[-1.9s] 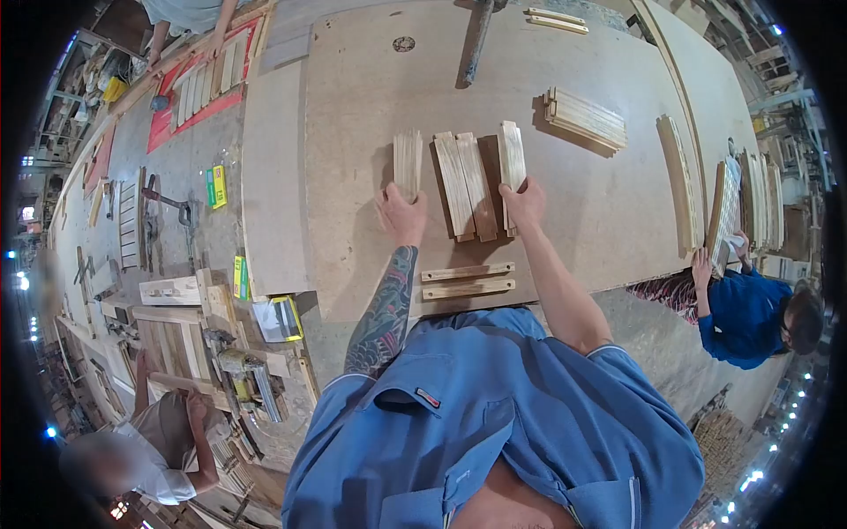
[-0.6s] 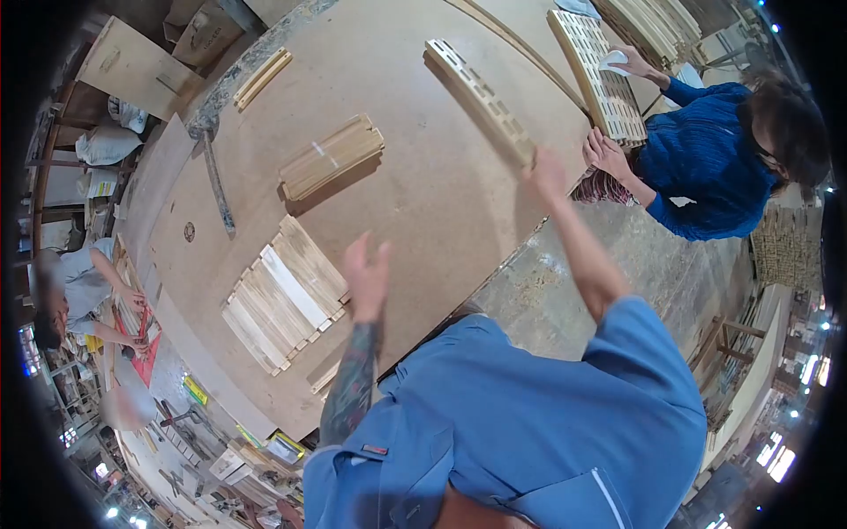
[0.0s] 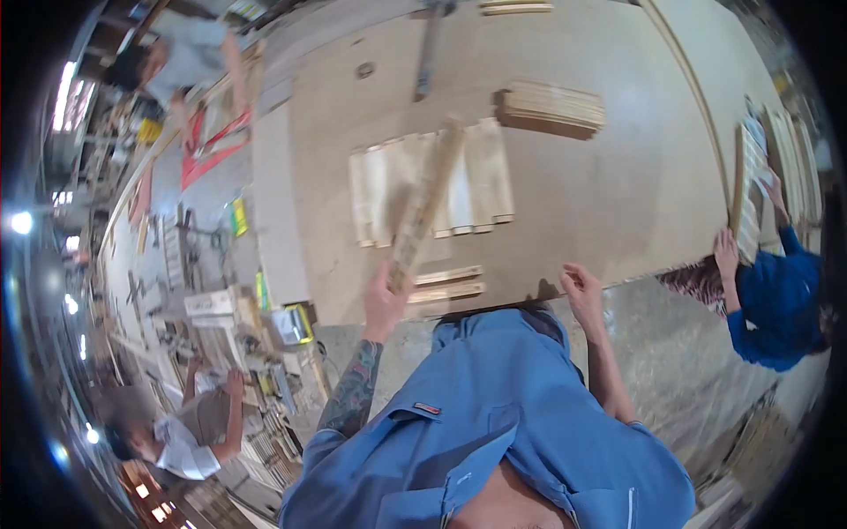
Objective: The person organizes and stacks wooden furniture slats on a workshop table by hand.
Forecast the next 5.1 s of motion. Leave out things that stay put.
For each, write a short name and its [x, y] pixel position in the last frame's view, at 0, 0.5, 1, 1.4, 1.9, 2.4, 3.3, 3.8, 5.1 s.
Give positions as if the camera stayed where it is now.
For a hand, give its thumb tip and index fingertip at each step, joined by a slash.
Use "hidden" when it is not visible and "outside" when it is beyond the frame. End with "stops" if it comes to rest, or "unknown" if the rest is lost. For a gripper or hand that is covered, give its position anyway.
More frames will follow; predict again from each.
long slotted wooden rail: [423, 205] [259, 183] [440, 286] [422, 293] stops
long slotted wooden rail: [431, 198] [307, 179] stops
wooden slat: hidden [392, 194] [392, 194] [393, 188] [388, 224] [334, 288] hidden hidden hidden
pale wooden slat: [379, 196] [379, 196] [379, 196] [379, 196] [379, 196] [379, 196] [370, 182] [342, 277] hidden
left hand: [417, 279]/[394, 257] [270, 229]/[257, 226] [411, 300]/[411, 284] [405, 177]/[394, 157] [385, 183]/[379, 176] [309, 281]/[314, 270] [266, 311]/[284, 277] [279, 293]/[301, 260] [342, 288]/[339, 272]
right hand: [560, 278]/[562, 267] [457, 298]/[463, 274] [482, 293]/[468, 269] [463, 280]/[456, 254] [444, 237]/[447, 215] [348, 303]/[354, 295] [374, 214]/[394, 196] [371, 285]/[371, 275] [373, 235]/[384, 228]

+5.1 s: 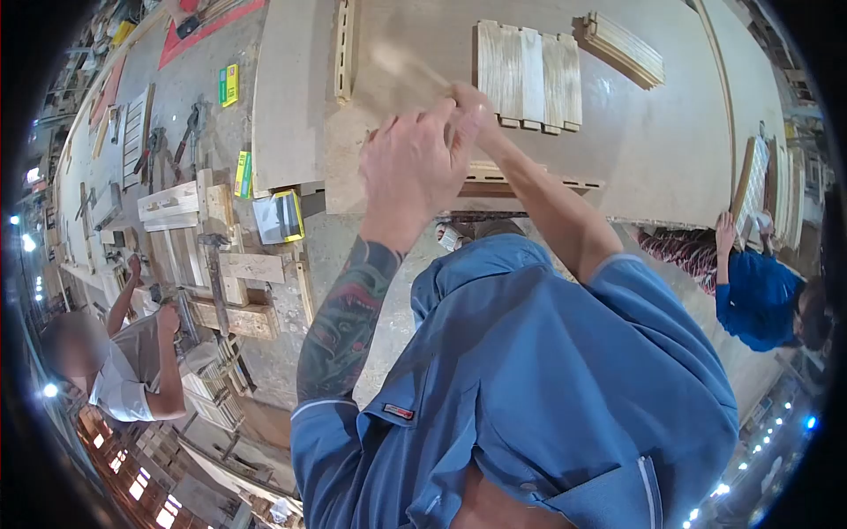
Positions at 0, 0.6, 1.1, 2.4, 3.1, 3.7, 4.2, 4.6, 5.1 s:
wooden slat: [417, 73] [478, 172] hidden hidden hidden hidden hidden hidden [448, 180]
wooden slat: [488, 63] [488, 63] [426, 65] [490, 181] hidden hidden hidden hidden hidden
wooden slat: [510, 75] [510, 75] [510, 75] [510, 75] [466, 91] [542, 167] hidden hidden hidden
wooden slat: [570, 82] [570, 82] [570, 82] [570, 82] [570, 82] [570, 82] [570, 82] [568, 73] [583, 150]
left hand: [479, 117]/[447, 109] [480, 113]/[443, 106] [524, 134]/[486, 116] [533, 128]/[491, 104] [604, 163]/[568, 145] [623, 154]/[573, 123] [617, 160]/[590, 149] [638, 161]/[602, 142] [657, 144]/[620, 122]
right hand: [439, 102]/[450, 99] [474, 187]/[472, 174] [446, 115]/[448, 82] [503, 189]/[504, 178] [489, 124]/[491, 109] [533, 186]/[530, 168] [546, 186]/[537, 159] [569, 105]/[582, 111] [566, 186]/[561, 171]

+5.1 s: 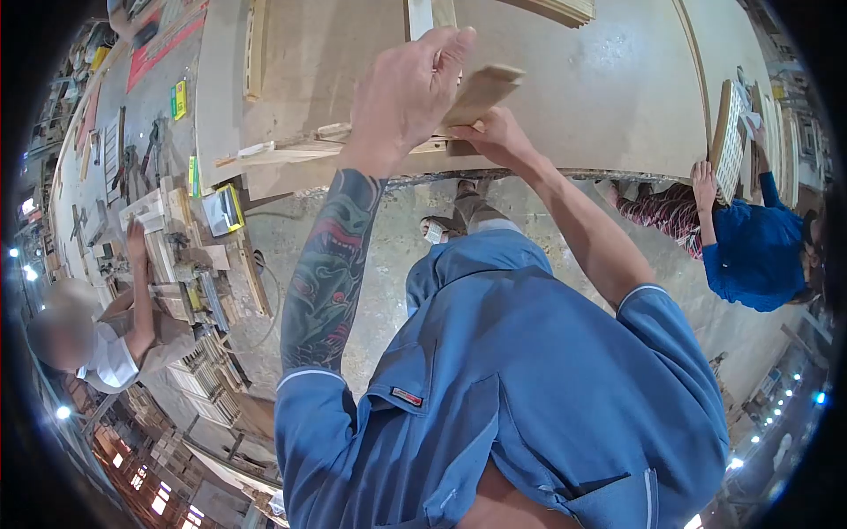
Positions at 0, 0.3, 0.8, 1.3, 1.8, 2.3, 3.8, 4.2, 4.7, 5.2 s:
long slotted wooden rail: [423, 145] [423, 145] [423, 145] [423, 145] [423, 145] [423, 145] [372, 147] [203, 96] outside outside
long slotted wooden rail: [254, 46] [254, 46] [254, 46] [254, 46] [254, 46] [254, 46] [254, 46] [254, 46] outside hidden
wooden slat: [228, 160] [228, 160] [228, 160] [228, 160] [228, 160] [228, 160] [193, 174] [202, 187] [209, 58] hidden
pale wooden slat: [255, 149] [255, 149] [255, 149] [255, 149] [255, 149] [255, 149] [220, 165] [210, 170] [217, 42] hidden
wooden slat: [291, 143] [291, 143] [291, 143] [291, 143] [291, 143] [291, 143] [271, 153] [234, 151] [230, 26] hidden
wooden slat: hidden hidden hidden hidden [333, 135] [333, 135] [299, 141] [227, 129] [235, 7] hidden
wooden slat: hidden hidden hidden hidden hidden hidden [395, 135] [282, 116] outside hidden
whitish wooden slat: [420, 19] [420, 19] [360, 32] [533, 70] [497, 113] [501, 114] [467, 110] [251, 72] outside hidden
wooden slat: [445, 15] [445, 15] [445, 15] [445, 15] [445, 15] [420, 32] [541, 114] [306, 53] outside hidden
wooden slat: [479, 95] hidden hidden hidden hidden hidden [453, 129] [314, 99] outside hidden
left hand: [473, 38]/[451, 38] [496, 45]/[460, 42] [505, 71]/[467, 54] [508, 65]/[467, 58] [501, 57]/[468, 58] [505, 62]/[464, 58] [249, 206]/[296, 179] [289, 152]/[315, 140] [270, 17]/[296, 21] [393, 71]/[394, 79]
right hand: [455, 134]/[451, 120] [451, 138]/[444, 125] [387, 86]/[374, 58] [491, 106]/[486, 95] [483, 134]/[472, 122] [439, 60]/[449, 51] [496, 132]/[484, 115] [399, 53]/[389, 33] [492, 136]/[494, 130] [643, 127]/[643, 126]

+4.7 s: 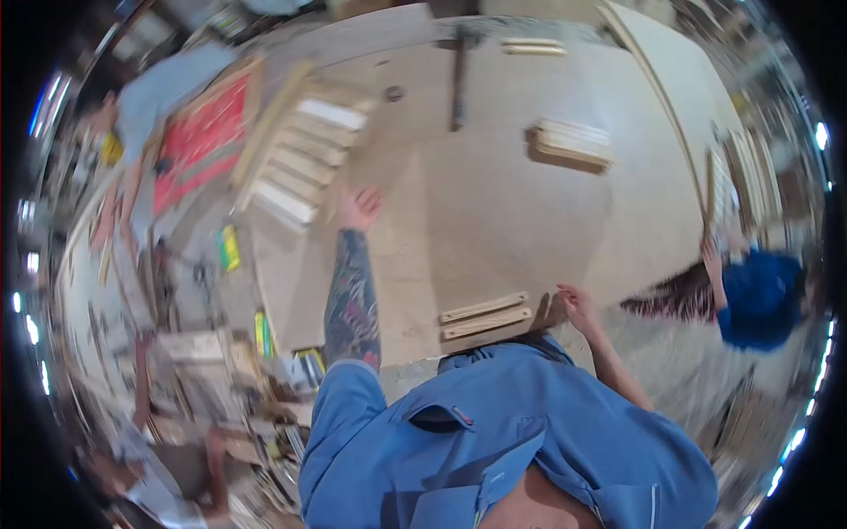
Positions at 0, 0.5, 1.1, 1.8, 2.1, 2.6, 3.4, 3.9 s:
long slotted wooden rail: [275, 139] [338, 74] hidden hidden hidden hidden hidden hidden
long slotted wooden rail: hidden [725, 196] [710, 213] [671, 204] [650, 199] [644, 203] [467, 239] [340, 210]
long slotted wooden rail: hidden [729, 199] [712, 213] [672, 202] [649, 201] [647, 201] [476, 226] [336, 208]
bunch of slotted wooden rails: hidden [733, 204] [712, 214] [664, 199] stops
left hand: [340, 182]/[363, 185] [476, 249]/[473, 253] [540, 219]/[528, 232] [664, 231]/[643, 220] [662, 230]/[636, 216] [656, 240]/[637, 225] [482, 312]/[459, 298] [343, 278]/[324, 268]
right hand: [560, 296]/[559, 288] [658, 243]/[657, 240] [700, 209]/[711, 209] [680, 255]/[690, 254] [652, 275]/[670, 264] [654, 256]/[654, 254] [642, 284]/[641, 280] [562, 295]/[570, 271]

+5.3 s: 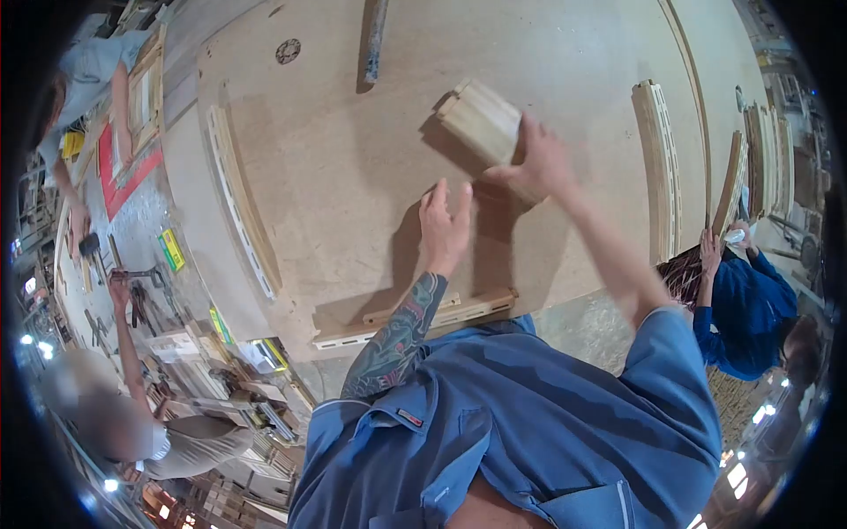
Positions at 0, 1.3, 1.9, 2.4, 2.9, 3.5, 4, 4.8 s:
bundle of wooden slats: [492, 135] [397, 198] [442, 165] stops
wooden slat: hidden [307, 229] [323, 333] [303, 423] hidden hidden hidden hidden
wooden slat: hidden hidden hidden [332, 255] [332, 255] [334, 314] [343, 387] hidden
wooden slat: hidden hidden hidden [349, 270] [349, 270] [349, 270] [349, 270] [314, 270]
wooden slat: hidden [466, 164] [486, 194] stops
left hand: [466, 192]/[447, 182] [339, 230]/[314, 227] [312, 289]/[309, 270] [245, 419]/[237, 402] [322, 408]/[308, 381] [294, 450]/[272, 408] [303, 429]/[294, 378] [333, 412]/[324, 384]
right hand: [493, 175]/[530, 109] [462, 200]/[482, 188] [367, 328]/[367, 271] [321, 370]/[315, 353] [333, 359]/[317, 346] [344, 314]/[342, 301] [353, 364]/[344, 348] [355, 272]/[348, 250]

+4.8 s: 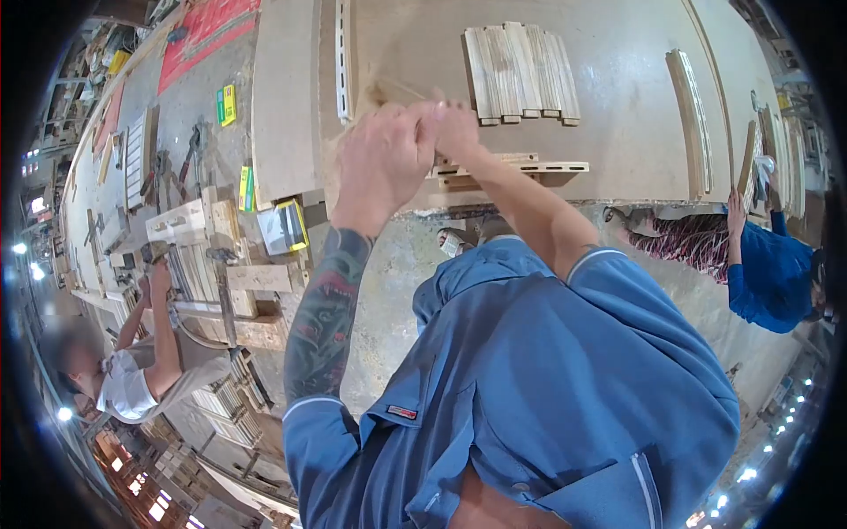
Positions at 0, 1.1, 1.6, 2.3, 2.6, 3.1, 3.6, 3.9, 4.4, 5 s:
wooden slat: [482, 75] [482, 75] [450, 80] [480, 163] hidden hidden hidden hidden hidden hidden
wooden slat: [504, 73] [504, 73] [504, 73] [504, 73] [495, 56] [567, 112] [526, 147] [514, 155] hidden hidden
wooden slat: [565, 78] [565, 78] [565, 78] [565, 78] [565, 78] [565, 78] [565, 78] [565, 78] [564, 71] [574, 129]
left hand: [441, 113]/[424, 114] [483, 101]/[453, 86] [508, 119]/[452, 103] [504, 108]/[456, 95] [545, 106]/[501, 92] [545, 111]/[496, 99] [541, 104]/[500, 96] [528, 93]/[509, 91] [589, 98]/[555, 86] [593, 105]/[546, 94]
right hand: [435, 122]/[435, 99] [466, 179]/[452, 164] [465, 121]/[473, 114] [483, 180]/[472, 162] [480, 110]/[478, 82] [525, 141]/[517, 128] [511, 171]/[507, 162] [508, 171]/[507, 162] [556, 114]/[570, 99] [550, 154]/[543, 150]

